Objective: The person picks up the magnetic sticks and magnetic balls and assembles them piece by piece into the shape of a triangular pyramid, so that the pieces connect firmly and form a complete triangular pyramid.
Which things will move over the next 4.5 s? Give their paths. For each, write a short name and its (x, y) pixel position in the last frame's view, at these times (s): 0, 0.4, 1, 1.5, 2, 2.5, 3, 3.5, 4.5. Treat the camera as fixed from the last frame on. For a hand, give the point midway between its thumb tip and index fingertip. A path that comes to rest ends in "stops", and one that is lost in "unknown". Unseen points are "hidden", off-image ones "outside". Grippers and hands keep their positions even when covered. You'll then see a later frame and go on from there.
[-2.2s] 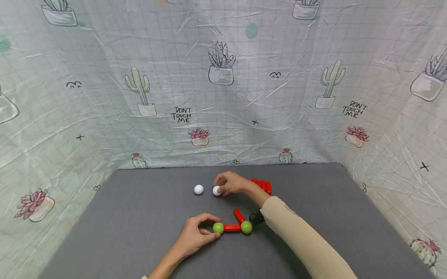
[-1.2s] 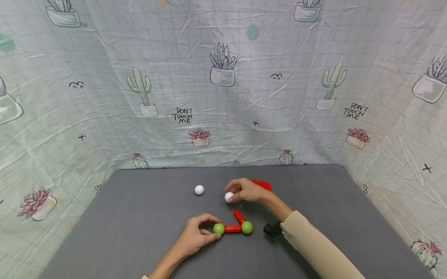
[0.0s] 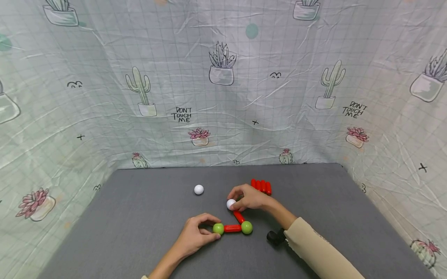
red magnetic stick: (269, 188) (269, 188) (269, 188) (269, 188) (269, 188) (269, 188) (269, 188) (269, 188) (249, 193)
right hand: (228, 206) (229, 205) (229, 205) (229, 205) (242, 193) (262, 182) (268, 186) (269, 187) (247, 191)

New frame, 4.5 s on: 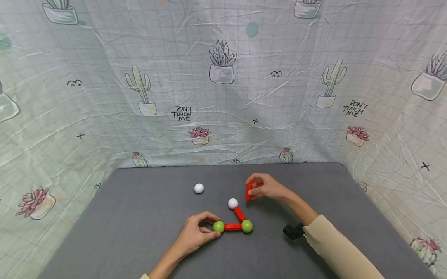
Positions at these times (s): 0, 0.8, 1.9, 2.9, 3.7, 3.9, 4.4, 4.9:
red magnetic stick: (249, 192) (226, 210) (226, 214) stops
right hand: (247, 190) (225, 206) (241, 208) (241, 219) (241, 219) (242, 219) (249, 201) (260, 184)

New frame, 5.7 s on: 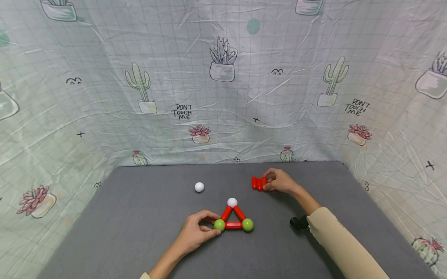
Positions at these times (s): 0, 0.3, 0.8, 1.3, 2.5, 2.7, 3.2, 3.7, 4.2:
red magnetic stick: (264, 184) (264, 184) (265, 184) (261, 186) (247, 208) (246, 209) (244, 213) stops
right hand: (262, 183) (262, 184) (264, 183) (259, 186) (245, 208) (243, 210) (242, 213) (242, 214) (243, 208)

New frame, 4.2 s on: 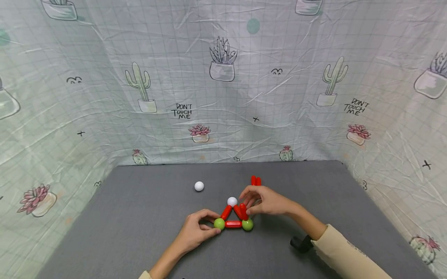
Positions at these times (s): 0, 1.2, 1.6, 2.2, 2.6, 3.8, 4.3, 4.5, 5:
red magnetic stick: (258, 181) (259, 183) (260, 184) (257, 180) (247, 182) (233, 196) stops
right hand: (242, 207) (257, 182) (258, 182) (255, 179) (244, 180) (231, 199) (232, 200) (231, 199) (238, 190)

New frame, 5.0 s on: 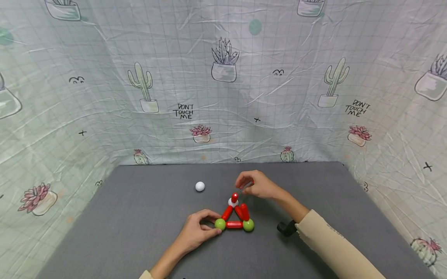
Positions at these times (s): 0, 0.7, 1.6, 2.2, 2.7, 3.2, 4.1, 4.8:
red magnetic stick: (255, 181) (255, 181) (255, 183) (255, 184) (255, 183) (249, 187) (229, 206) (226, 213)
right hand: (239, 190) (255, 179) (254, 181) (254, 182) (254, 181) (246, 185) (230, 203) (227, 212)

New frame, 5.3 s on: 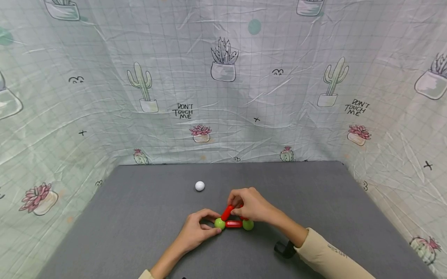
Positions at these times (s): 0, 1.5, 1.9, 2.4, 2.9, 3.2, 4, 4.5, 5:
white magnetic ball: (200, 186) (200, 186) (200, 186) (210, 185) (220, 185) (223, 185) (230, 183) (233, 190) (234, 197)
right hand: (229, 211) (213, 184) (208, 187) (210, 186) (217, 187) (220, 187) (226, 184) (229, 191) (231, 198)

